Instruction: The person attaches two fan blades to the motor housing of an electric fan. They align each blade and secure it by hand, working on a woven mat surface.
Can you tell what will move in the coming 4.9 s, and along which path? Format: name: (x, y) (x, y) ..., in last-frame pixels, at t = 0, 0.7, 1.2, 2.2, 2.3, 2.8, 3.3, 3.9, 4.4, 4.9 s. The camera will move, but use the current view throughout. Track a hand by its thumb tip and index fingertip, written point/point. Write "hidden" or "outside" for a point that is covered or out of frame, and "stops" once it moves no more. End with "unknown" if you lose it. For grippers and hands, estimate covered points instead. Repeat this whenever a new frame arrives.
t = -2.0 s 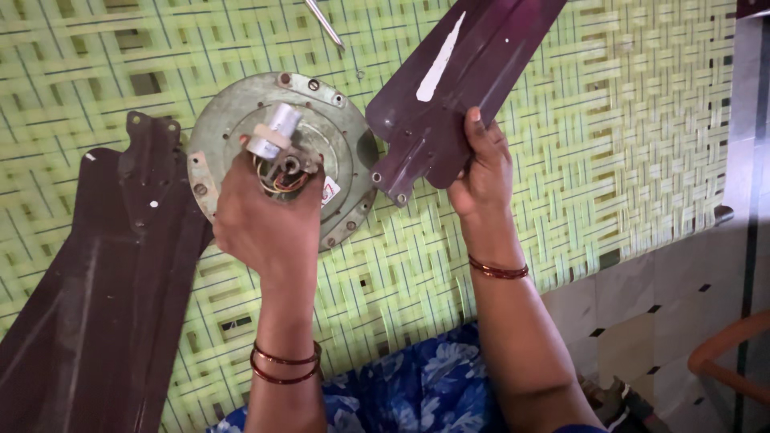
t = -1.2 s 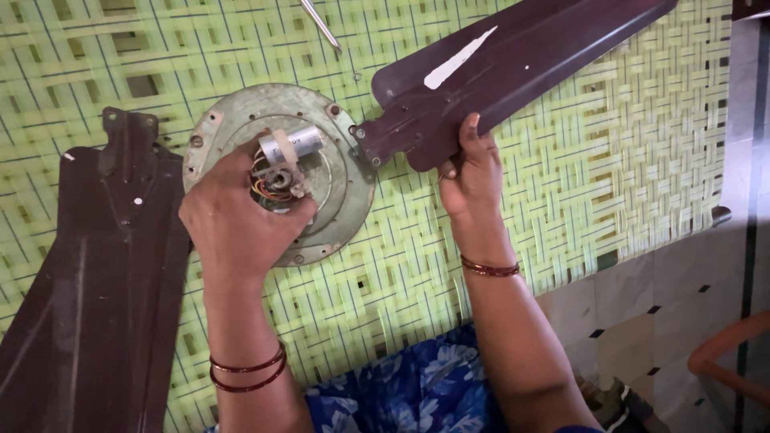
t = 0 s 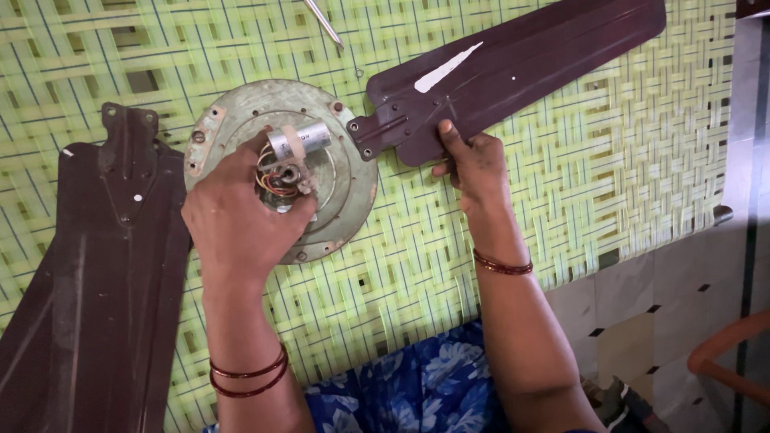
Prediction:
left hand: (306, 194)/(270, 135) (305, 194)/(270, 132) (287, 195)/(267, 167) (349, 161)/(386, 149) (350, 161)/(387, 149) (292, 161)/(275, 155) (309, 163)/(271, 146) (316, 159)/(279, 149) stops
right hand: (445, 120)/(443, 146) (442, 122)/(439, 146) (453, 121)/(445, 154) (387, 181)/(386, 164) (386, 175)/(390, 162) (403, 121)/(402, 114) (389, 139)/(384, 129) (383, 153)/(379, 140) (379, 158)/(374, 147) (369, 158)/(382, 147)

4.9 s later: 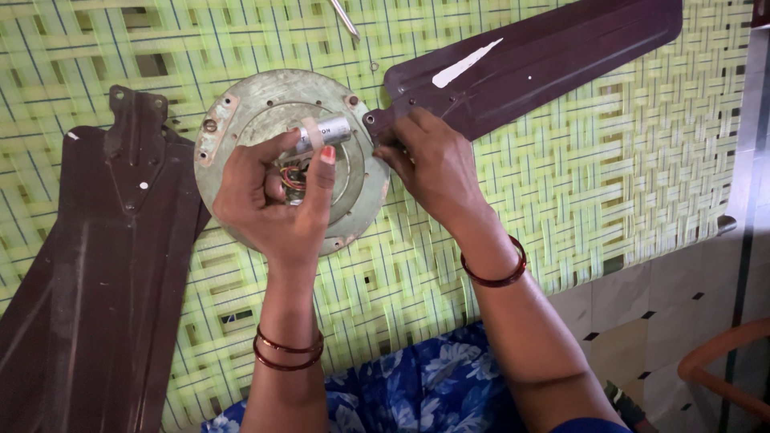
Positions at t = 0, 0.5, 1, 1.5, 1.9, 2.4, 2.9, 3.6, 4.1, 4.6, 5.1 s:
small dark-handled screwdriver: hidden hidden hidden hidden hidden (434, 120) (420, 131) stops
right hand: (376, 152)/(391, 141) (380, 152)/(383, 139) (382, 151)/(381, 140) (381, 150)/(384, 140) (391, 155)/(382, 130) (443, 111)/(435, 105) (430, 113)/(434, 110) (420, 115)/(427, 113) (416, 125)/(426, 121) (431, 116)/(416, 109) (417, 127)/(396, 111)

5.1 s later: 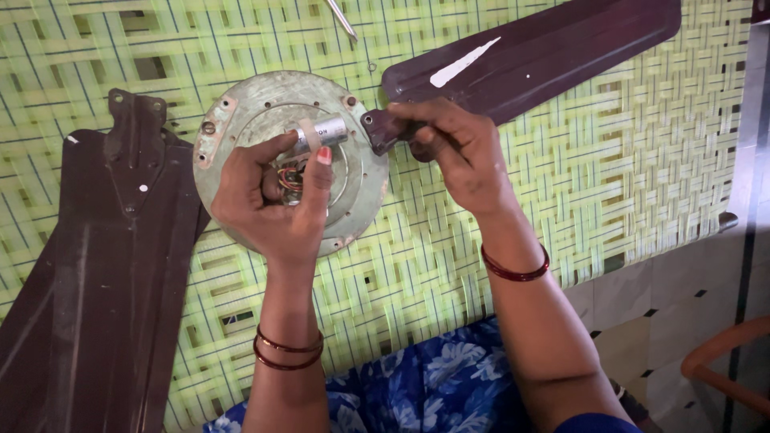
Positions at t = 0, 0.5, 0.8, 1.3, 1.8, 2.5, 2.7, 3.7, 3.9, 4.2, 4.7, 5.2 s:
right hand: (417, 128)/(395, 112) (397, 149)/(410, 136) (399, 137)/(421, 128) (449, 135)/(424, 116) (422, 134)/(427, 122) (414, 119)/(449, 150) (420, 114)/(454, 151) (430, 131)/(428, 125) stops

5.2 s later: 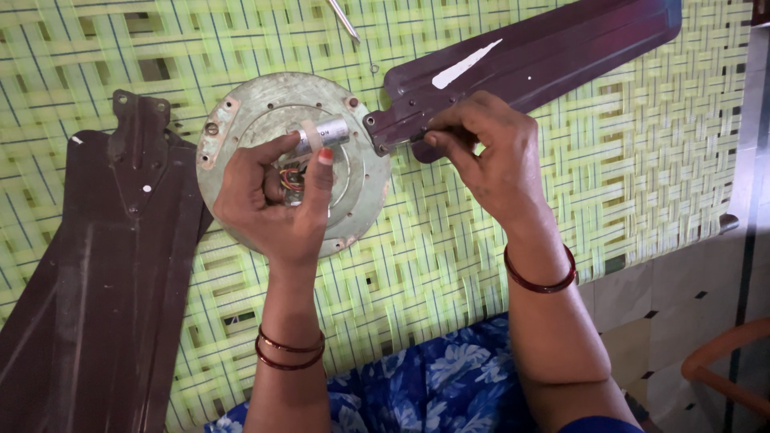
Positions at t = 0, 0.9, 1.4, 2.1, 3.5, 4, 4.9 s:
right hand: (429, 134)/(435, 127) (413, 139)/(424, 132) (417, 118)/(455, 144) (416, 135)/(426, 132) (432, 142)/(438, 140) (434, 141)/(435, 129) (418, 138)/(438, 140)

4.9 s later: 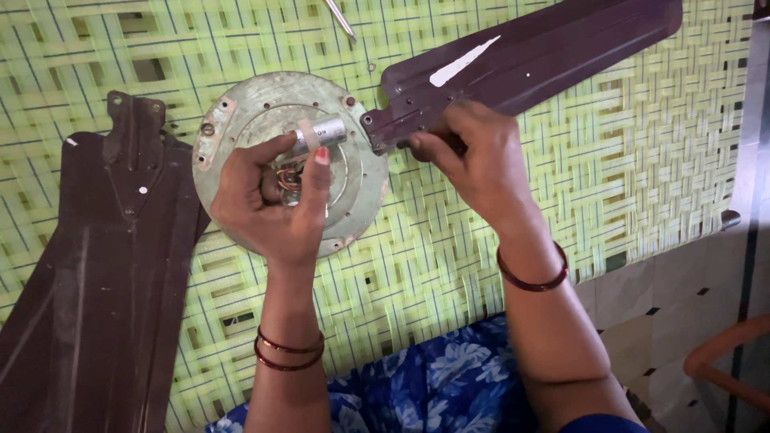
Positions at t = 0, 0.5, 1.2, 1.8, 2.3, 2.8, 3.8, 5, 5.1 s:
right hand: (416, 138)/(436, 140) (436, 132)/(445, 131) (435, 127)/(446, 128) (439, 136)/(438, 122) (438, 133)/(443, 126) (438, 135)/(436, 121) (430, 139)/(422, 129) (406, 139)/(425, 137) (410, 136)/(432, 138)

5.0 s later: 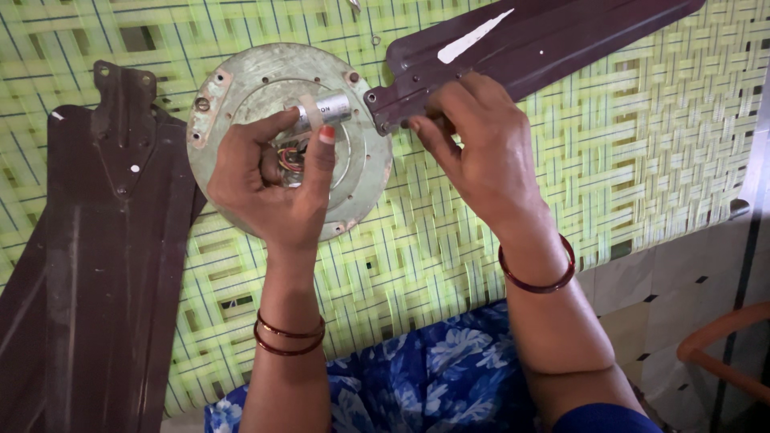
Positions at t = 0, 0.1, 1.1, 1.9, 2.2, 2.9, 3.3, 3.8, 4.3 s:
right hand: (412, 119)/(433, 117) (417, 115)/(440, 118) (425, 108)/(437, 142) (421, 128)/(414, 113) (417, 127)/(428, 118) (404, 115)/(443, 137) (427, 115)/(429, 108) (430, 122)/(429, 111) (412, 120)/(440, 130)

